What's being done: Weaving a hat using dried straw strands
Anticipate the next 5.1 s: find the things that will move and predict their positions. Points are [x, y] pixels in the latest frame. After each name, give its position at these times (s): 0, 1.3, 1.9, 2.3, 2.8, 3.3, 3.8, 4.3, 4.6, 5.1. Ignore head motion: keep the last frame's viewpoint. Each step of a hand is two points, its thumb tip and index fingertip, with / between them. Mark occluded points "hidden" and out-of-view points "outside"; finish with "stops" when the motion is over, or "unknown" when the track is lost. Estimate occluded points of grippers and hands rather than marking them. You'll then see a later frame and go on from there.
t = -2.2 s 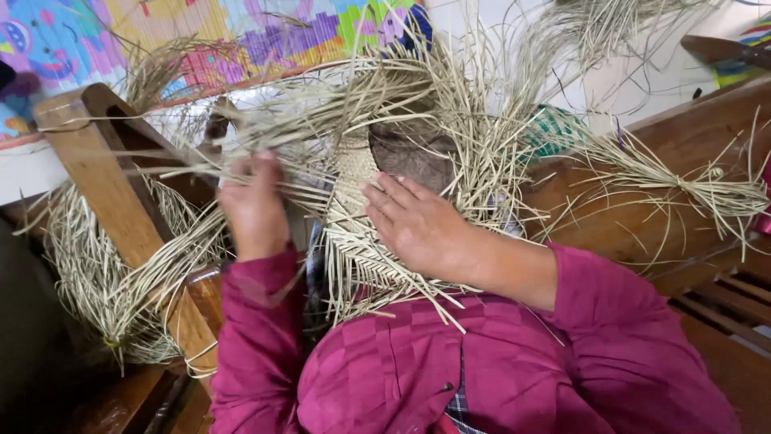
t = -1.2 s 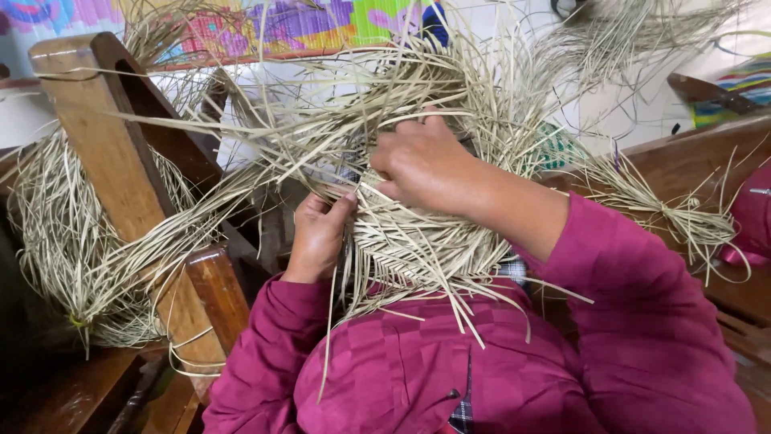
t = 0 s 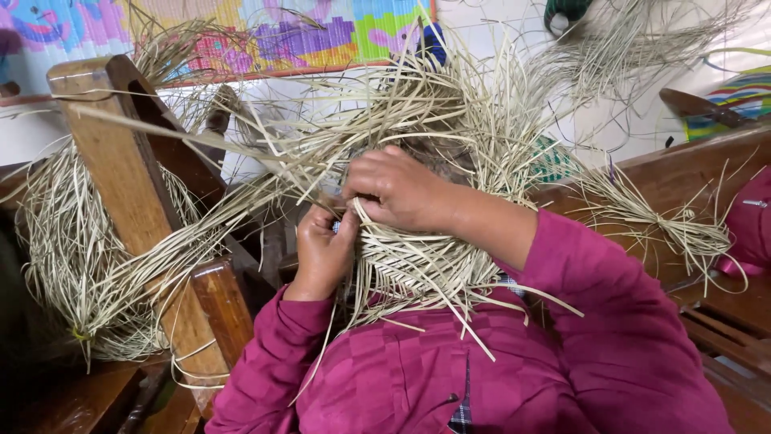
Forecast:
partly woven straw hat on a wooden form: [416, 175] [422, 177] [421, 184] [428, 181] [432, 185] [425, 184] stops
left hand: [352, 208]/[357, 206] [363, 200]/[361, 201] [359, 207]/[355, 198] [357, 178]/[352, 187] [352, 221]/[336, 196] [353, 213]/[352, 214] [346, 226]/[345, 225] [354, 213]/[355, 213] [358, 220]/[354, 218] [352, 208]/[355, 213]
right hand: [361, 200]/[340, 192] [359, 201]/[360, 192] [329, 192]/[325, 187] [418, 219]/[409, 221] [411, 226]/[410, 231] [380, 212]/[382, 204] [355, 212]/[341, 210] [370, 233]/[370, 223] [332, 222]/[322, 214] [372, 212]/[354, 207]

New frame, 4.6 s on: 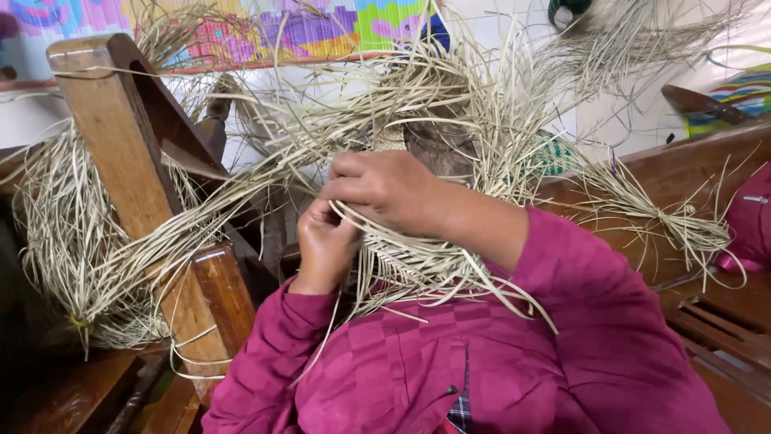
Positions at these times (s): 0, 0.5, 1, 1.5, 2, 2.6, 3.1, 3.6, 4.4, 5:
left hand: [359, 206]/[355, 205] [354, 193]/[356, 199] [353, 211]/[344, 217] [356, 198]/[349, 200] [343, 212]/[351, 217] [341, 212]/[354, 218] [348, 216]/[352, 220] [347, 212]/[352, 214] [353, 208]/[353, 214] [347, 208]/[348, 208]
right hand: [334, 204]/[324, 196] [374, 197]/[356, 192] [317, 192]/[295, 173] [378, 207]/[387, 206] [367, 206]/[368, 206] [364, 230]/[356, 213] [336, 213]/[339, 208] [351, 210]/[346, 203] [349, 204]/[347, 191] [309, 191]/[308, 187]

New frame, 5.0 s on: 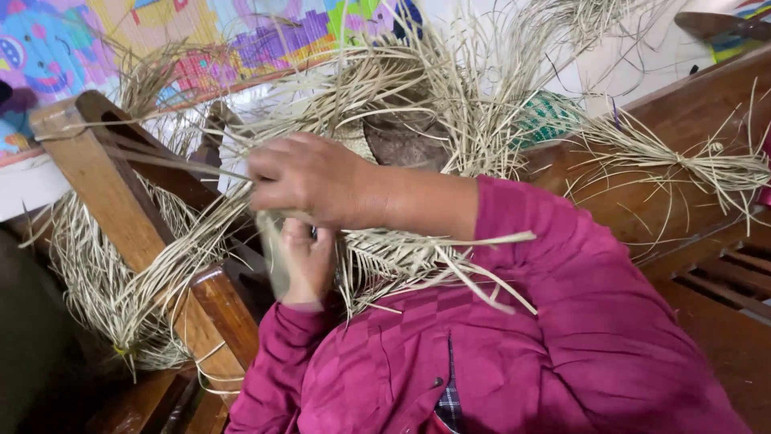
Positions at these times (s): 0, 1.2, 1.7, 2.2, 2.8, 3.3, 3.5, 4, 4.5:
partly woven straw hat on a wooden form: [398, 166] [404, 158] [404, 158] [403, 163] [400, 170] [416, 170] [412, 173] [408, 171] [413, 166]
left hand: [325, 212]/[326, 211] [336, 171]/[332, 179] [334, 174]/[329, 188] [330, 180]/[330, 193] [314, 205]/[318, 219] [398, 188]/[386, 152] [413, 196]/[417, 184] [401, 197]/[400, 201] [395, 193]/[394, 201]
right hand: [260, 206]/[258, 202] [380, 181]/[370, 168] [371, 197]/[380, 175] [383, 193]/[390, 183] [405, 197]/[413, 194] [419, 196]/[426, 192] [438, 185]/[436, 188] [543, 151]/[531, 153] [546, 160]/[542, 164]

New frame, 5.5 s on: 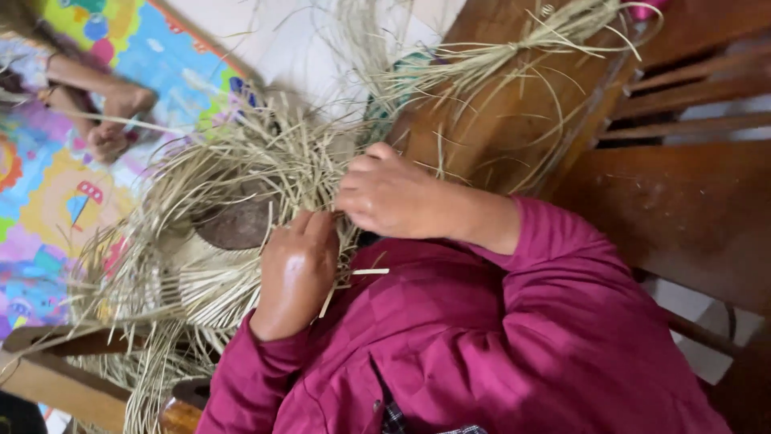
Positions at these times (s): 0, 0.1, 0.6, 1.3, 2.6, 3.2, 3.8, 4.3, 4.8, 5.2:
small tied bundle of straw: [520, 46] [520, 46] [520, 46] [520, 46] [520, 46] [516, 35] [537, 72] outside outside outside
left hand: [330, 228]/[328, 230] [333, 234]/[330, 236] [332, 231]/[330, 241] [329, 238]/[325, 239] [352, 242]/[350, 234] [239, 349]/[287, 292] unknown
right hand: [347, 212]/[351, 206] [348, 224]/[352, 224] [340, 219]/[357, 220] [336, 227]/[328, 235] [379, 144]/[387, 148] [477, 58]/[465, 18] [521, 48]/[524, 40] outside outside outside

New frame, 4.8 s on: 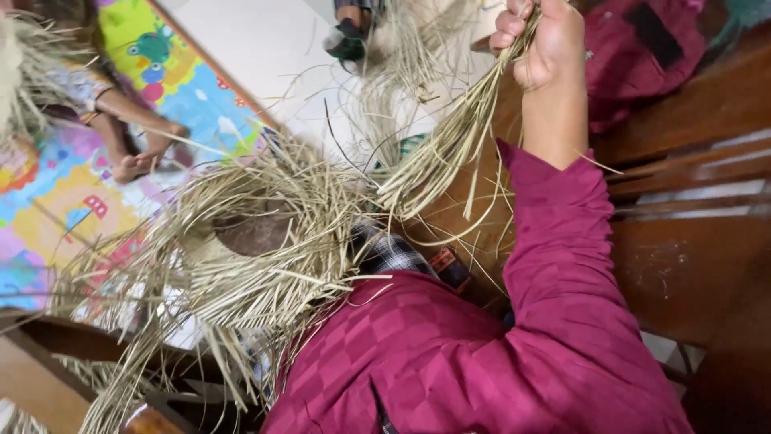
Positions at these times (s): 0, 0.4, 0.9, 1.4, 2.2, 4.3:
small tied bundle of straw: [516, 48] [434, 66] [408, 86] [414, 107] [542, 179] [497, 190]
single long straw strand: hidden hidden hidden [361, 284] hidden [247, 396]
left hand: [191, 429]/[203, 416] [273, 354]/[269, 339] [327, 289]/[312, 286] [337, 317]/[331, 318] unknown
right hand: outside/[530, 8] outside/[456, 12] [413, 20]/[410, 26] [417, 50]/[416, 55] [527, 140]/[560, 136] [440, 55]/[445, 70]

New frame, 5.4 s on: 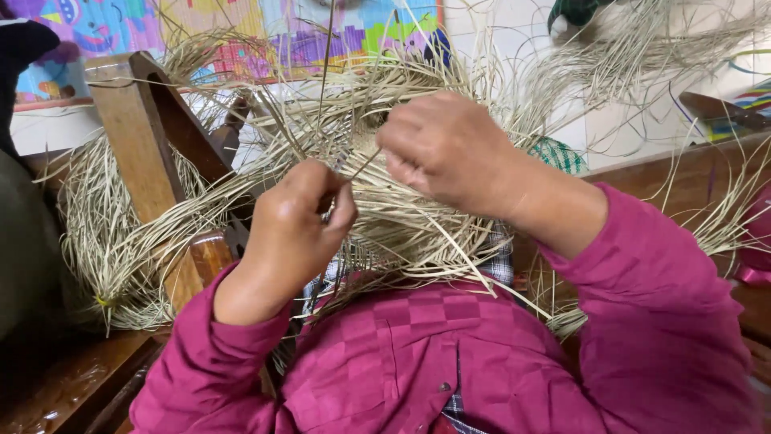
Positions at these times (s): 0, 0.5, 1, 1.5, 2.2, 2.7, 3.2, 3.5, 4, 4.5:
partly woven straw hat on a wooden form: [416, 169] [416, 169] [404, 173] [399, 171] [404, 166] [406, 173] [412, 178] [413, 173] [410, 169] [410, 178]
single long straw strand: [361, 169] [349, 168] [339, 181] [333, 190] hidden hidden [469, 88] [494, 93] [647, 66] hidden
left hand: [342, 185]/[337, 195] [296, 223]/[296, 234] [298, 229]/[300, 240] [259, 221]/[259, 207] [350, 170]/[344, 174] stops
right hand: [384, 154]/[391, 152] [411, 108]/[408, 102] [372, 154]/[357, 135] [361, 162]/[359, 151] [358, 146]/[369, 149] [385, 123]/[386, 119] [495, 69]/[497, 72] [519, 80]/[516, 79] outside [424, 146]/[407, 137]

